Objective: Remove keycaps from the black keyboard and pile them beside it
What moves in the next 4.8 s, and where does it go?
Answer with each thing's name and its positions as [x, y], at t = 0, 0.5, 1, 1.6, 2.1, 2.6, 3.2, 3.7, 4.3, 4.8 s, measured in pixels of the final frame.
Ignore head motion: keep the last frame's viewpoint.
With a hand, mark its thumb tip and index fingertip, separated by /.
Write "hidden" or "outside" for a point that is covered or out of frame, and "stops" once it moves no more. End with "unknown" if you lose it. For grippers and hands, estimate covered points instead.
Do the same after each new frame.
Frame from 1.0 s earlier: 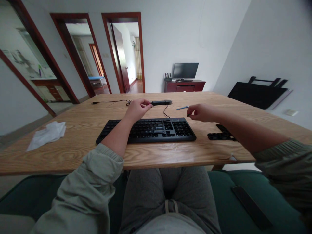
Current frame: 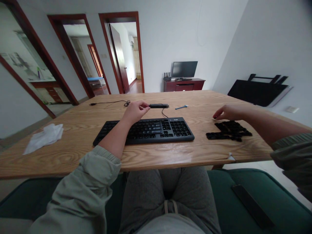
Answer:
black multi-tool: [158, 106] [158, 106] [159, 106] [173, 101] [174, 101] [175, 101] [174, 103] [172, 105] [175, 110] [179, 120]
left hand: [150, 108]/[149, 107] [150, 109]/[149, 108] [150, 108]/[149, 108] [159, 106]/[158, 107] [163, 113]/[161, 110] [161, 112]/[162, 112] [161, 117]/[163, 115] [159, 119]/[161, 118] [160, 121]/[161, 120] [159, 121]/[161, 121]
right hand: [216, 119]/[214, 119] [218, 122]/[216, 121] [217, 118]/[217, 120] [168, 100]/[168, 106] [163, 109]/[165, 113] [163, 109]/[166, 112] [163, 110]/[166, 113] [163, 113]/[166, 115] [165, 116]/[167, 116] [168, 123]/[170, 122]

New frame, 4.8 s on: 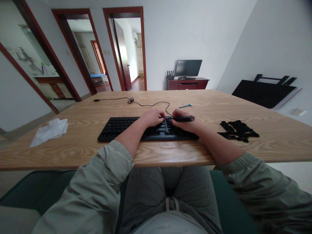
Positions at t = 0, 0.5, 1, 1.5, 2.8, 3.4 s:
black multi-tool: [184, 118] [185, 108] [181, 105] [177, 101] [177, 95] [171, 100]
left hand: [163, 119]/[164, 119] [168, 118]/[170, 116] [165, 117]/[165, 117] [163, 118]/[163, 118] [169, 120]/[167, 120] [168, 112]/[166, 98]
right hand: [172, 121]/[174, 120] [172, 117]/[173, 114] [175, 98]/[176, 102] [170, 98]/[171, 105] [169, 93]/[170, 100] [168, 107]/[170, 109]

